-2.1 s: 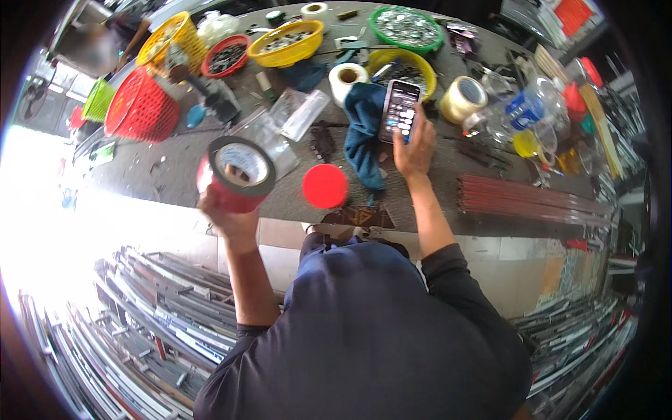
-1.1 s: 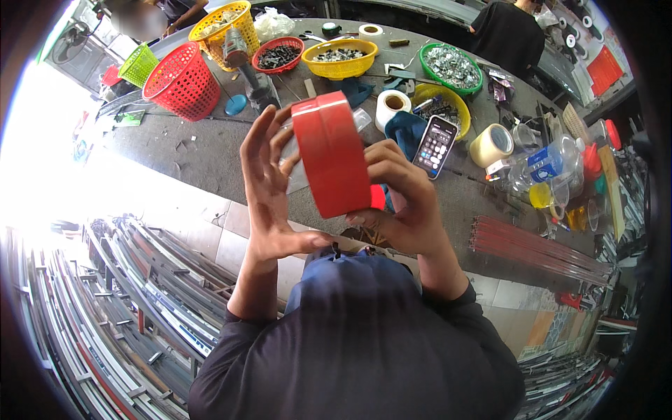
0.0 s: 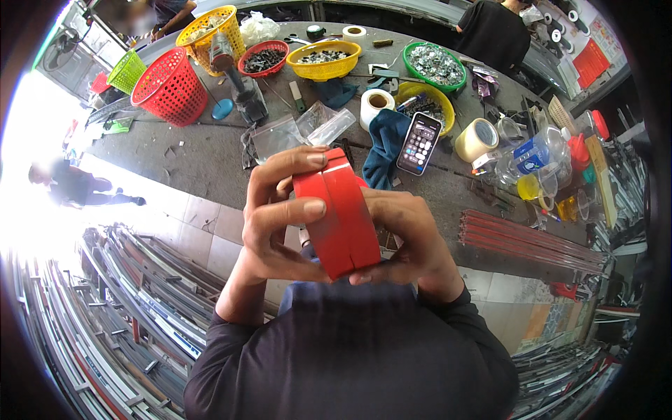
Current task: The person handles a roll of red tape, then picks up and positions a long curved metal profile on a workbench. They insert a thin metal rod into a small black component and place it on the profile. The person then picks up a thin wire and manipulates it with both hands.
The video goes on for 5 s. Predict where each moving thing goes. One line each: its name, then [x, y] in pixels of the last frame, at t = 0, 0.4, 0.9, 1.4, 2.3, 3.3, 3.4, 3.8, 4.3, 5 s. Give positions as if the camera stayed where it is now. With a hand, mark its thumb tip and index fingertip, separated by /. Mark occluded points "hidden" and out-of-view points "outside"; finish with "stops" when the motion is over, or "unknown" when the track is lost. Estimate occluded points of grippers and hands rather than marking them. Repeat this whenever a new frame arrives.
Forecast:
red tape roll: [320, 217] [319, 210] [328, 208] [349, 220] [303, 186] [296, 227] [296, 227] [299, 234] [303, 236] [306, 229]
red tape roll: [352, 212] [348, 204] [358, 206] [379, 219] [412, 241] [330, 220] [327, 221] [326, 231] [332, 231] [339, 228]
left hand: [353, 273]/[320, 205] [345, 284]/[280, 175] [343, 267]/[331, 193] [350, 277]/[370, 189] [307, 235]/[311, 127] [286, 255]/[326, 162] [286, 256]/[325, 167] [303, 282]/[313, 169] [310, 296]/[311, 170] [317, 288]/[313, 165]
right hand: [345, 283]/[346, 235] [343, 280]/[346, 237] [351, 280]/[356, 138] [359, 291]/[346, 158] [411, 318]/[384, 199] [333, 275]/[298, 180] [328, 276]/[302, 171] [321, 282]/[309, 173] [330, 292]/[319, 172] [331, 291]/[328, 169]

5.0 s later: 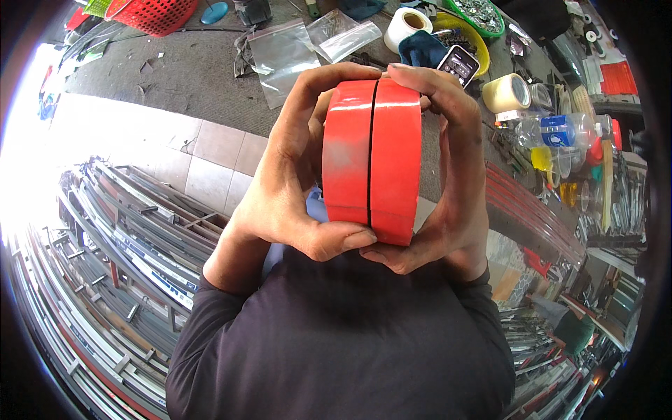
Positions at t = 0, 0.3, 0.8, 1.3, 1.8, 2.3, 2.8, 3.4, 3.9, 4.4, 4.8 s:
red tape roll: [348, 155] [353, 155] [356, 151] [361, 151] [373, 131] [357, 66] [259, 131] [247, 93] [242, 74] [252, 90] [274, 76]
red tape roll: [396, 160] [401, 159] [405, 157] [411, 155] [414, 132] [372, 39] [264, 103] [247, 71] [241, 57] [243, 76] [267, 64]
left hand: [365, 249]/[358, 66] [371, 245]/[363, 65] [372, 253]/[369, 65] [380, 254]/[376, 57] [410, 198]/[369, 58] [230, 108]/[267, 31] [163, 98]/[223, 77] [166, 89]/[217, 66] [195, 64]/[229, 59] [232, 71]/[247, 77] [258, 60]/[251, 78]
right hand: [361, 242]/[404, 72] [362, 245]/[407, 71] [359, 252]/[413, 69] [358, 250]/[418, 72] [378, 231]/[418, 54] [390, 124]/[454, 44] [458, 65]/[478, 55] [439, 71]/[477, 79] [456, 78]/[487, 86] [474, 91]/[494, 103] [481, 120]/[480, 120]

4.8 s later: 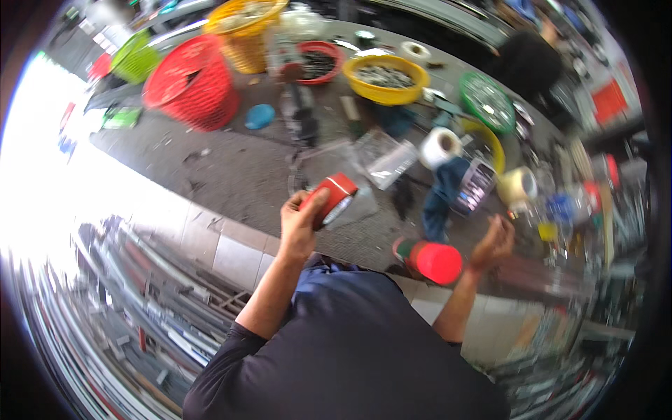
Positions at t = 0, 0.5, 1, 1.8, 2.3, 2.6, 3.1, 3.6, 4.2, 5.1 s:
red tape roll: [335, 206] [396, 192] [378, 200] [352, 188] [314, 174] [287, 186] [278, 187] [272, 189] [270, 192] [329, 179]
red tape roll: [328, 193] [391, 172] [374, 180] [380, 187] [341, 173] [313, 189] [303, 190] [295, 192] [291, 194] [322, 173]
left hand: [320, 190]/[313, 205] [390, 190]/[377, 174] [362, 208]/[349, 165] [372, 232]/[346, 144] [310, 205]/[326, 132] [259, 192]/[321, 140] [251, 194]/[312, 140] [252, 197]/[302, 148] [250, 198]/[294, 153] [327, 195]/[334, 153]
right hand: [497, 220]/[495, 219] [422, 213]/[431, 164] [411, 199]/[403, 164] [399, 243]/[396, 155] [299, 229]/[315, 161] [279, 218]/[290, 156] [269, 208]/[273, 172] [272, 207]/[271, 176] [271, 204]/[269, 179] [355, 280]/[357, 275]

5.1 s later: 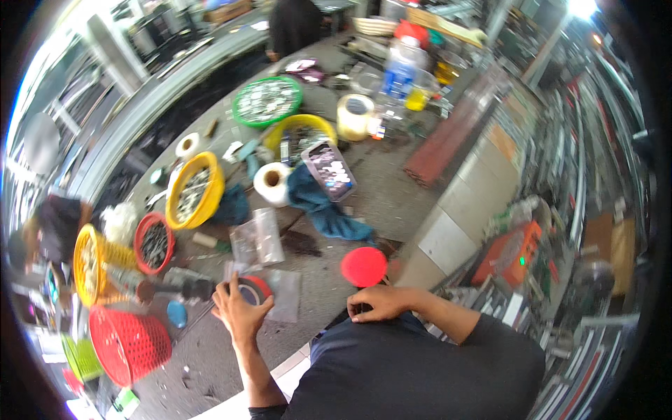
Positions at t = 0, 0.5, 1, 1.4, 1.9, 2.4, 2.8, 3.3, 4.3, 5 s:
red tape roll: [256, 291] [233, 294] [250, 296] [254, 291] [255, 289] [259, 286] [262, 283] [266, 280] [247, 249] [232, 253]
red tape roll: [249, 293] [225, 296] [240, 298] [243, 294] [244, 290] [247, 279] [249, 272] [266, 273] [245, 244] [230, 244]
green spray can with red cap: [364, 267] [364, 267] [364, 267] [364, 267] [370, 156] [357, 121] [357, 115] [341, 147] stops
large red plastic basket: [129, 344] [129, 344] [129, 344] [129, 344] [129, 344] [129, 344] [129, 344] [129, 344] [112, 340] [114, 343]
large clear zip bag: [275, 295] [275, 295] [275, 295] [275, 295] [275, 295] [275, 295] [275, 295] [275, 295] [265, 258] [258, 250]
small clear plastic bags: [257, 239] [257, 239] [257, 239] [257, 239] [257, 239] [257, 239] [257, 239] [257, 239] [226, 227] hidden
left hand: [268, 302]/[236, 276] [244, 290]/[221, 277] [249, 285]/[227, 282] [255, 279]/[234, 275] [254, 279]/[230, 275] [259, 272]/[236, 271] [264, 262]/[236, 262] [198, 336]/[175, 357] [149, 335]/[130, 366] [220, 305]/[191, 304]
right hand: [353, 322]/[351, 316] [418, 211]/[418, 208] [414, 214]/[415, 211] [377, 272]/[355, 238] [370, 181]/[361, 157] [349, 136]/[350, 119] [353, 128]/[357, 113] [307, 229]/[308, 214] [255, 228]/[256, 209] [252, 298]/[254, 284]

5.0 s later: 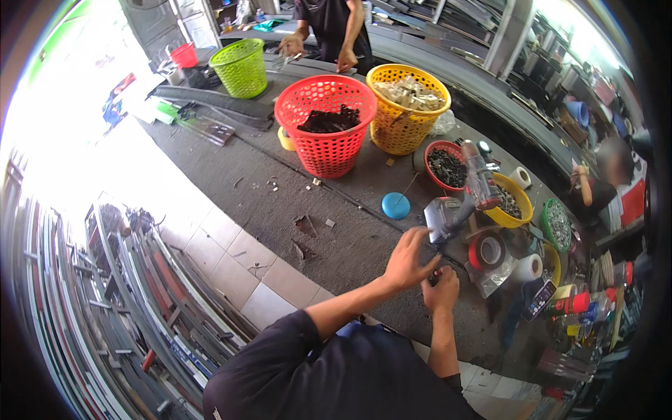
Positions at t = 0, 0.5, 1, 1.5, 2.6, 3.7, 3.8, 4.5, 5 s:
cordless drill: [462, 205] [473, 196] [457, 211] stops
dark crumpled scrap: [435, 275] [429, 320] hidden hidden hidden hidden hidden hidden hidden
long dark pleated profile: [215, 108] [215, 108] [215, 108] [215, 108] [215, 108] [215, 108] [215, 108] [185, 98] [198, 120]
left hand: [436, 256]/[431, 227] [457, 236]/[450, 196] [337, 279]/[338, 270] [241, 235]/[241, 217] [246, 219]/[237, 207] [194, 177]/[191, 166] [192, 169]/[189, 159] [183, 119]/[192, 120] [184, 106]/[192, 105]
right hand: [424, 274]/[438, 273] [429, 324]/[431, 324] [411, 377]/[411, 383] [286, 293]/[298, 287] [239, 215]/[247, 198] [255, 144]/[262, 127] [258, 136]/[265, 116] [239, 126]/[248, 112] [211, 137]/[220, 123]

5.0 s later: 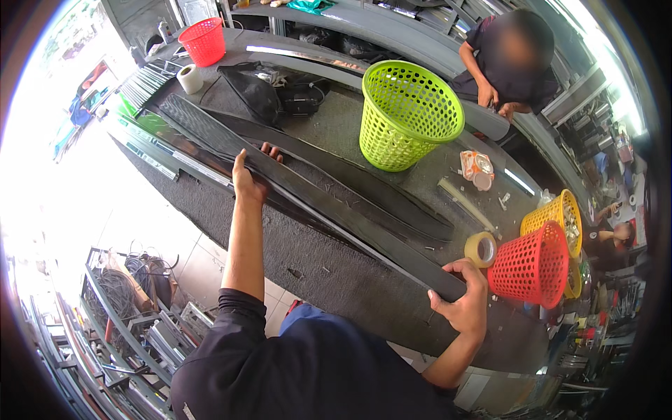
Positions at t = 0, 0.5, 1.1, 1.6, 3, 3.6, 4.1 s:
long dark pleated profile: [310, 199] [307, 206] [307, 204] [320, 201] [325, 220] [338, 222] [347, 228]
left hand: [242, 149]/[257, 145] [224, 152]/[246, 145] [228, 140]/[240, 137] [226, 130]/[235, 134] [221, 154]/[238, 153] [265, 147]/[281, 140] [275, 158]/[284, 154]
right hand: [431, 292]/[448, 272] [421, 294]/[435, 276] [408, 286]/[425, 266] [435, 288]/[441, 265] [451, 292]/[469, 288] [442, 297]/[461, 291] [439, 295]/[458, 286]

